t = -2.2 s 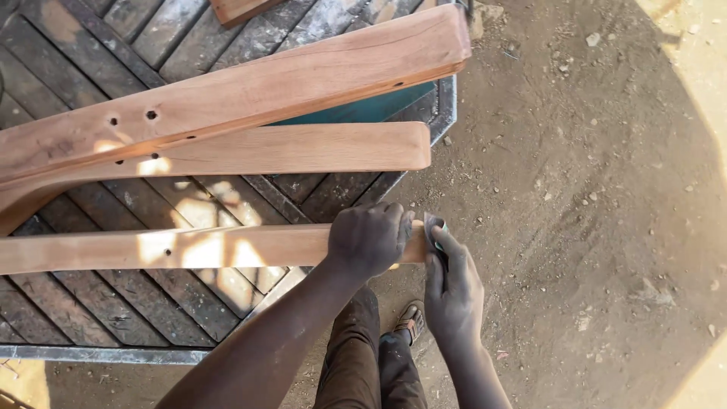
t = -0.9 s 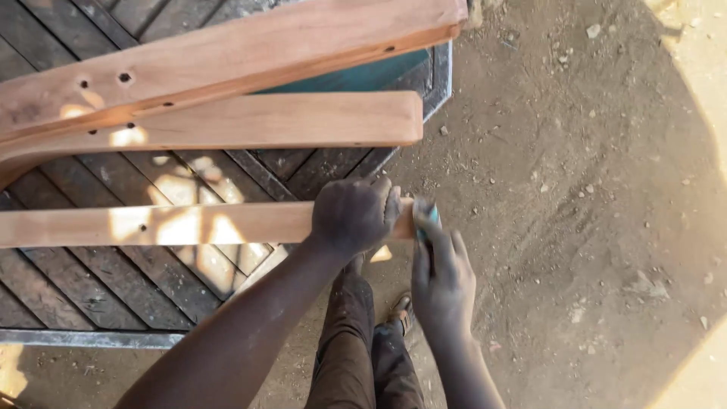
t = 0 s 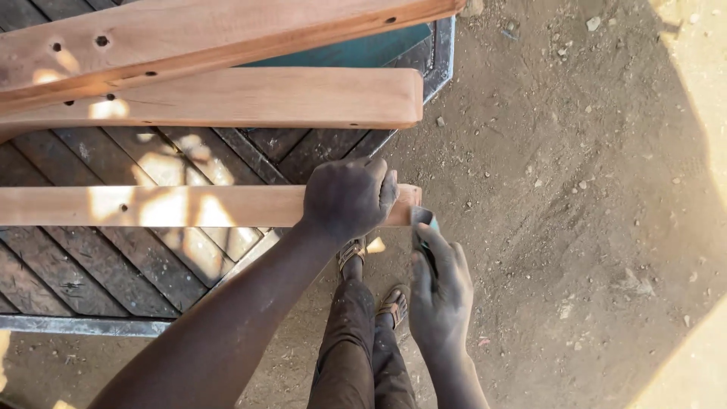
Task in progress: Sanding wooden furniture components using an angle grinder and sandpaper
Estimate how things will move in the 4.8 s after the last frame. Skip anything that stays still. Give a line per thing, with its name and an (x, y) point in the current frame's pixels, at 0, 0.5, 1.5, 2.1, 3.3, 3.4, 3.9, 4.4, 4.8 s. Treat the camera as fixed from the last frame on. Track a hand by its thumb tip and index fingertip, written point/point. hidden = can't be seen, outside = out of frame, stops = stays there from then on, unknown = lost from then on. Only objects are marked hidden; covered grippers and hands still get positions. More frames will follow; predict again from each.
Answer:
curved wooden chair leg: (127, 206) (119, 203) (122, 202) (116, 211) (137, 211) (135, 203) (128, 212) (121, 222) (131, 229)
folded sandpaper sheet: (423, 227) (420, 193) (421, 233) (416, 181) (424, 213) (426, 181) (420, 214) (397, 277) (362, 297)
left hand: (391, 172)/(374, 179) (389, 173)/(374, 182) (390, 170)/(376, 180) (390, 172)/(376, 181) (390, 174)/(370, 183) (391, 172)/(370, 181) (388, 172)/(370, 179) (416, 236)/(423, 180) (416, 219)/(400, 190)
right hand: (422, 254)/(426, 228) (413, 223)/(413, 197) (412, 261)/(419, 229) (413, 215)/(410, 188) (411, 234)/(412, 207) (412, 215)/(412, 190) (412, 237)/(413, 208) (388, 288)/(410, 264) (374, 300)/(367, 289)

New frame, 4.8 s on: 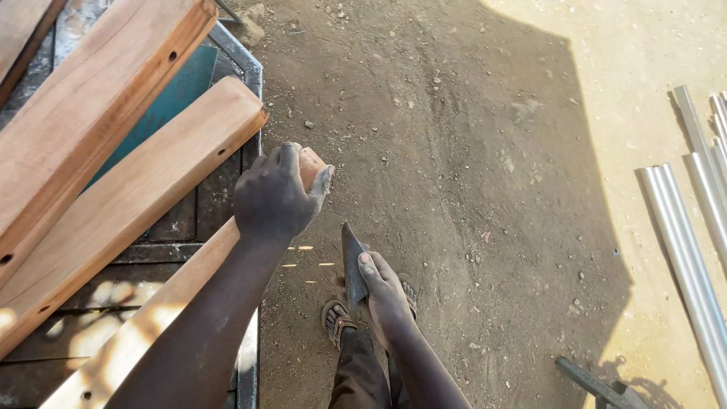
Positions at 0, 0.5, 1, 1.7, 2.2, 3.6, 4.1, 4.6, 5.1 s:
curved wooden chair leg: (104, 377) (154, 318) (172, 304) (173, 297) (194, 279) (221, 248) (224, 238) (212, 256) (181, 271)
folded sandpaper sheet: (353, 264) (331, 203) (339, 189) (335, 193) (344, 200) (338, 196) (340, 179) (334, 191) (338, 174)
left hand: (328, 168)/(297, 160) (319, 170)/(291, 163) (316, 164)/(293, 162) (319, 164)/(293, 163) (315, 155)/(297, 165) (315, 162)/(294, 175) (313, 160)/(294, 174) stops
right hand: (362, 256)/(352, 256) (328, 196)/(340, 160) (323, 185)/(341, 160) (328, 191)/(337, 156) (338, 188)/(352, 166) (345, 188)/(342, 178) (342, 179)/(335, 179) (344, 183)/(335, 184) (346, 177)/(335, 194)

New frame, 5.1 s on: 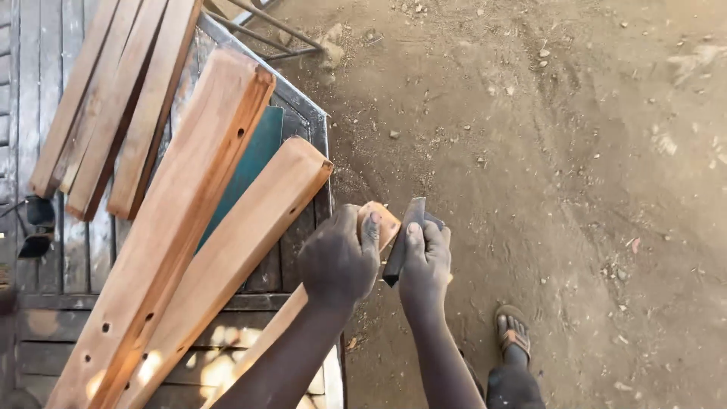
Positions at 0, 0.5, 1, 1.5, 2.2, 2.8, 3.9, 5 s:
curved wooden chair leg: (250, 359) (274, 351) outside (239, 403) (219, 388) (209, 392) outside (227, 390)
folded sandpaper sheet: (406, 233) (422, 277) (479, 287) (434, 226) (412, 217) (406, 222) (410, 229) (473, 262)
left hand: (371, 226)/(359, 239) (378, 231)/(360, 240) (384, 221)/(375, 249) (373, 229)/(367, 251) (368, 234)/(361, 251) (364, 233)/(360, 250) (360, 229)/(351, 242) (358, 235)/(356, 248)
right hand: (414, 238)/(405, 255) (417, 266)/(414, 254) (473, 282)/(464, 263) (432, 249)/(410, 236) (415, 222)/(397, 224) (400, 217)/(382, 215) (403, 220)/(386, 213) (466, 268)/(448, 255)

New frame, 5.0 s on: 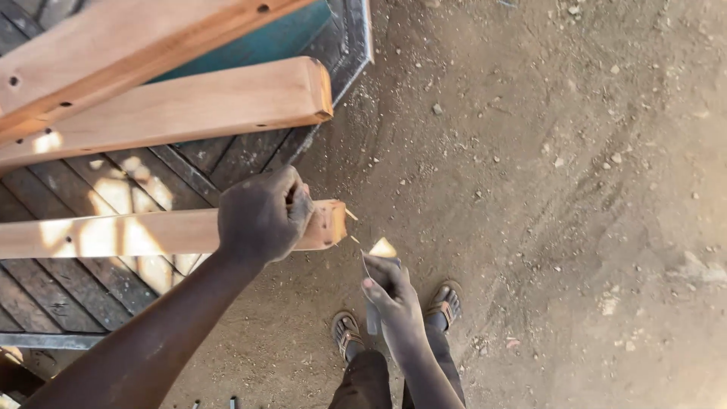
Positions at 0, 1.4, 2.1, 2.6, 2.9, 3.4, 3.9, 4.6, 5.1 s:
curved wooden chair leg: (77, 237) (72, 238) (72, 247) (79, 247) (69, 247) (47, 249) (39, 253) (38, 272) (48, 276)
folded sandpaper sheet: (377, 286) (359, 257) (356, 267) (359, 262) (352, 248) (334, 251) (342, 251) (356, 313) (282, 205)
left hand: (303, 194)/(294, 203) (300, 189)/(290, 199) (300, 191)/(291, 198) (301, 194)/(293, 205) (306, 189)/(294, 201) (303, 186)/(290, 197) (307, 188)/(292, 201) (313, 217)/(292, 212) (114, 271)/(112, 242)
right hand: (367, 287)/(366, 264) (340, 273)/(337, 242) (342, 279)/(338, 244) (381, 261)/(375, 246) (333, 272)/(354, 215) (345, 275)/(332, 227) (341, 271)/(335, 221) (351, 317)/(355, 292) (279, 231)/(275, 188)

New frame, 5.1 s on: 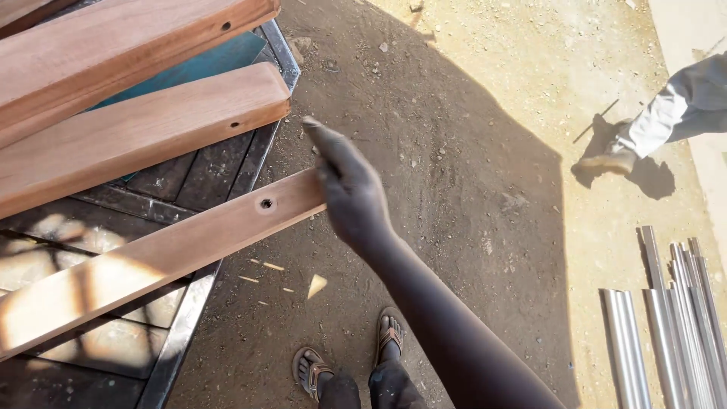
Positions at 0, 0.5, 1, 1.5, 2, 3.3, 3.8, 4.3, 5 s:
curved wooden chair leg: (68, 298) outside outside outside outside (3, 408) outside outside (28, 393)
folded sandpaper sheet: (318, 139) (246, 155) (259, 116) (275, 185) (256, 162) (322, 207) hidden hidden (323, 202)
left hand: (98, 324)/(76, 298) (25, 334)/outside outside outside outside (215, 202)/(205, 221) (217, 202)/(201, 223) (98, 322)/(107, 332) (319, 241)/(313, 246)
right hand: (319, 164)/(308, 127) (262, 170)/(239, 150) (275, 125)/(255, 115) (288, 199)/(272, 178) (274, 179)/(255, 152) (341, 222)/(311, 200) unknown

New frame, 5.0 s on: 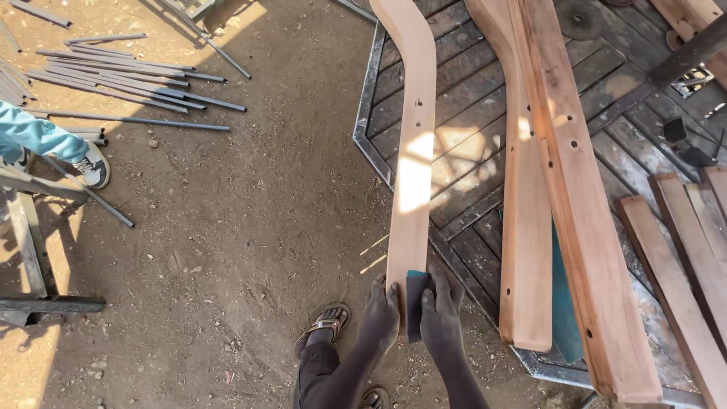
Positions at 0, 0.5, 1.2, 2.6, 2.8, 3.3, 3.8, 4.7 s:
folded sandpaper sheet: (416, 302) (408, 285) (416, 304) (412, 238) (411, 219) (410, 157) (411, 196) (418, 150)
left hand: (390, 285)/(387, 281) (384, 275)/(375, 264) (374, 284)/(394, 279) (394, 237)/(376, 248) (398, 213)/(380, 224) (399, 161)/(383, 171) (410, 192)/(391, 203) (395, 163)/(386, 149)
right hand: (429, 295)/(430, 269) (397, 288)/(430, 245) (417, 311)/(453, 268) (402, 234)/(441, 223) (406, 211)/(444, 201) (398, 153)/(421, 169) (406, 201)/(446, 179) (409, 145)/(435, 132)

